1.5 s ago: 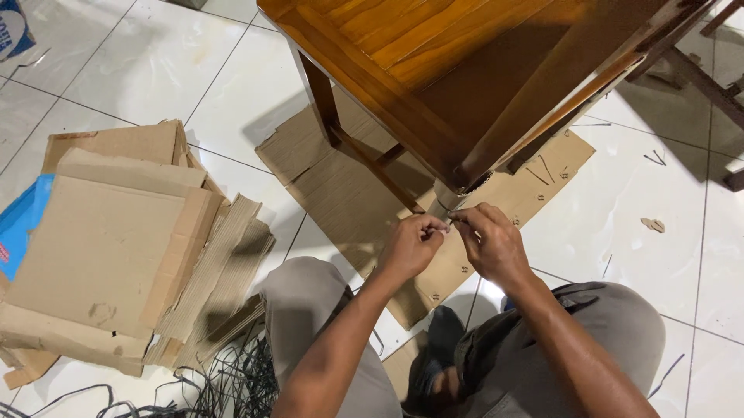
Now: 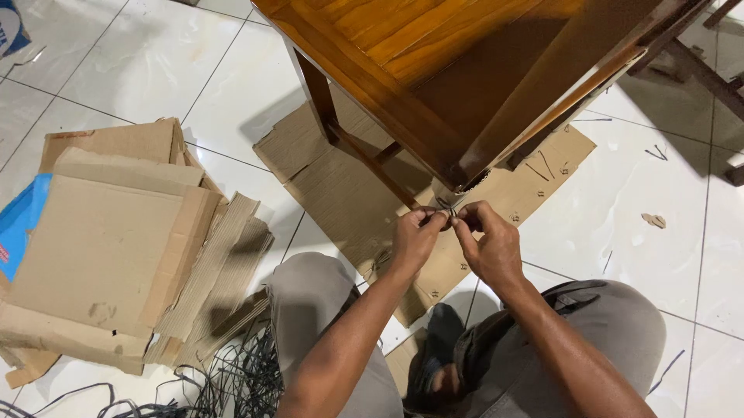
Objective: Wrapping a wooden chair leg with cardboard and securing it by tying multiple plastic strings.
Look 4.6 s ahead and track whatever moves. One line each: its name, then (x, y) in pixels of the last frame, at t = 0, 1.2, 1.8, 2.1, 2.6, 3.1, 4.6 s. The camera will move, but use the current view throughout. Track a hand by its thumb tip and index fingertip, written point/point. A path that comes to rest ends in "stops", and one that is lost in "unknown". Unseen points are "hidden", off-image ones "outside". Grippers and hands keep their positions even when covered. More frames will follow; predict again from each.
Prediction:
left hand: (446, 215)/(447, 222) (442, 226)/(446, 217) (435, 216)/(431, 216) (434, 212)/(427, 216) (431, 218)/(436, 225) (454, 219)/(454, 217) (411, 235)/(411, 233)
right hand: (456, 222)/(461, 217) (455, 223)/(455, 222) (463, 221)/(463, 219) (468, 224)/(468, 225) (461, 238)/(465, 240) (453, 240)/(460, 246) (432, 275)/(432, 277)

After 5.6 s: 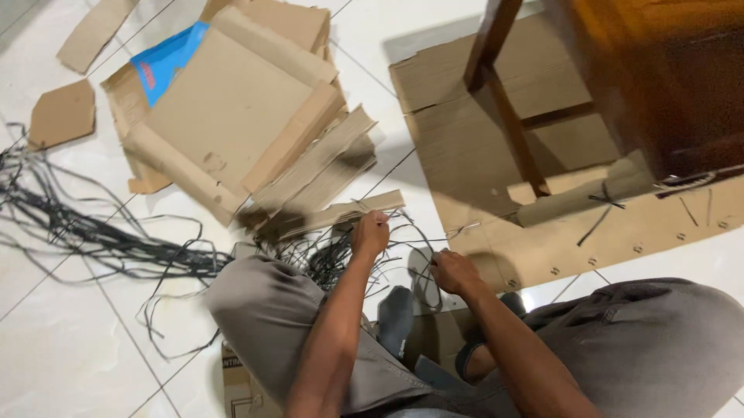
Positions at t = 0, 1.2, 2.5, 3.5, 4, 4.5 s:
black plastic string: hidden hidden (385, 209) (496, 218) (537, 229) (585, 191)
left hand: (384, 225)/(390, 222) (348, 239)/(350, 248) (366, 196)/(365, 200) (486, 202)/(483, 209) (526, 209)/(525, 216) (574, 177)/(566, 170)
right hand: (433, 268)/(435, 267) (404, 266)/(405, 265) (412, 220)/(412, 228) (513, 232)/(515, 222) (549, 247)/(544, 252) (610, 202)/(606, 209)

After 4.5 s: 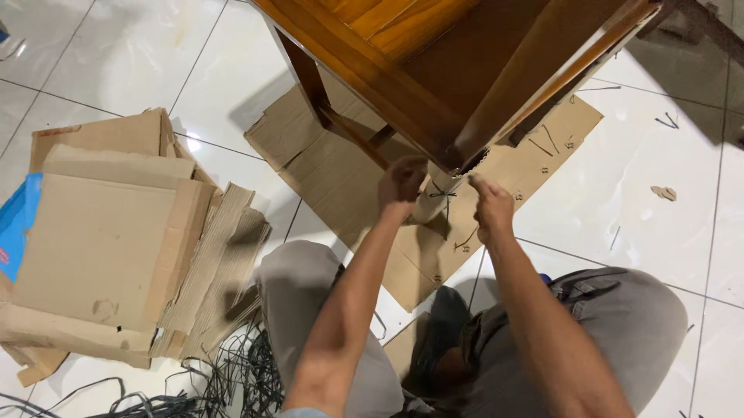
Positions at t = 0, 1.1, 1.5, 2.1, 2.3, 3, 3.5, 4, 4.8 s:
black plastic string: (448, 176) (434, 198) (426, 206) (428, 219) (428, 220) (429, 223) (430, 225) (429, 225) (428, 217)
left hand: (430, 170)/(425, 165) (411, 211)/(415, 216) (418, 222)/(418, 221) (437, 229)/(434, 226) (434, 228)/(432, 225) (431, 230)/(428, 225) (430, 234)/(431, 227) (423, 232)/(426, 225) (415, 209)/(417, 212)
right hand: (471, 177)/(474, 182) (462, 213)/(458, 218) (453, 223)/(448, 228) (428, 242)/(423, 249) (424, 245)/(420, 253) (442, 231)/(444, 238) (434, 221)/(434, 223) stops

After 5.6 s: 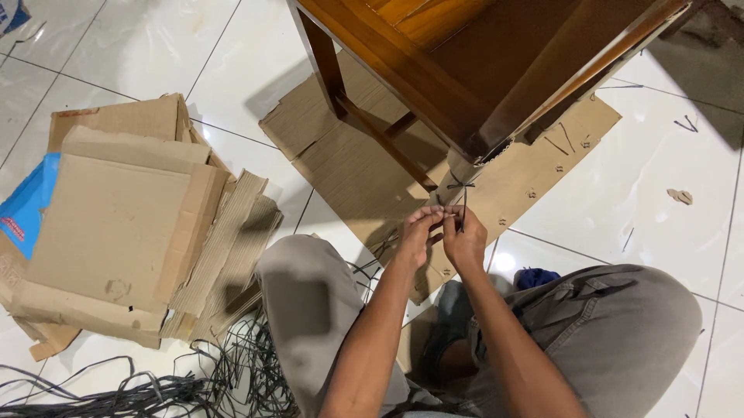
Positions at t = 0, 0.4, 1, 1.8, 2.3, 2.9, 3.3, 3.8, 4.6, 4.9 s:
left hand: (442, 213)/(442, 210) (439, 222)/(440, 209) (429, 208)/(430, 207) (423, 199)/(422, 200) (424, 210)/(428, 211) (433, 212)/(445, 214) (431, 211)/(435, 209) (437, 217)/(443, 208) (440, 219)/(444, 214) (440, 223)/(445, 219)
right hand: (447, 216)/(446, 213) (446, 219)/(446, 216) (456, 211)/(460, 215) (468, 207)/(470, 210) (469, 206)/(472, 208) (460, 216)/(449, 214) (459, 211)/(450, 209) (456, 213)/(450, 206) (451, 204)/(450, 209) (443, 208)/(446, 211)

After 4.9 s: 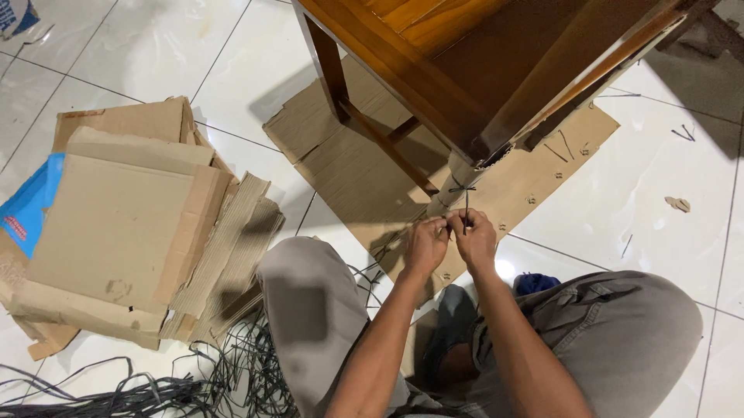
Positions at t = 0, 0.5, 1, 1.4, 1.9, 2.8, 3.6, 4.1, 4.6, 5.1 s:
black plastic string: (448, 216) (446, 217) (446, 215) (444, 211) (446, 205) (443, 203) (444, 204) (442, 201) (444, 199) (443, 206)
left hand: (445, 230)/(450, 226) (437, 226)/(443, 220) (439, 225)/(441, 221) (432, 210)/(432, 209) (441, 209)/(441, 214) (442, 208)/(443, 212) (443, 214)/(443, 209) (438, 206)/(435, 211) (433, 202)/(438, 204) (448, 216)/(447, 214)
right hand: (448, 215)/(451, 218) (451, 217)/(449, 219) (452, 219)/(449, 215) (451, 217)/(451, 215) (450, 216)/(448, 215) (448, 214)/(446, 212) (449, 214)/(450, 215) (455, 213)/(460, 211) (456, 219)/(457, 218) (451, 232)/(448, 234)

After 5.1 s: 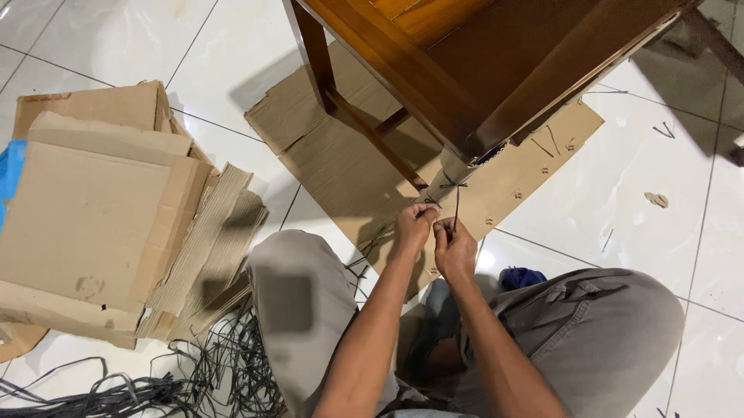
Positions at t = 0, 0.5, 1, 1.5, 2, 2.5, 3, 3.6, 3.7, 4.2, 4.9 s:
black plastic string: hidden hidden hidden hidden hidden hidden (318, 276) (323, 267) (323, 267) (313, 256) (322, 260)
left hand: (436, 213)/(435, 210) (437, 216)/(435, 212) (428, 233)/(426, 229) (396, 247)/(401, 246) (350, 256)/(357, 249) (306, 272)/(313, 264) (302, 285)/(311, 278) (318, 257)/(321, 258) (311, 255)/(314, 256) (255, 249)/(263, 245) (287, 271)/(288, 265)
right hand: (439, 230)/(436, 231) (433, 237)/(432, 240) (422, 258)/(423, 260) (413, 266)/(413, 268) (390, 274)/(392, 274) (352, 285)/(353, 281) (334, 293)/(334, 286) (332, 282)/(329, 281) (336, 278)/(336, 281) (348, 259)/(355, 263) (350, 272)/(351, 267)

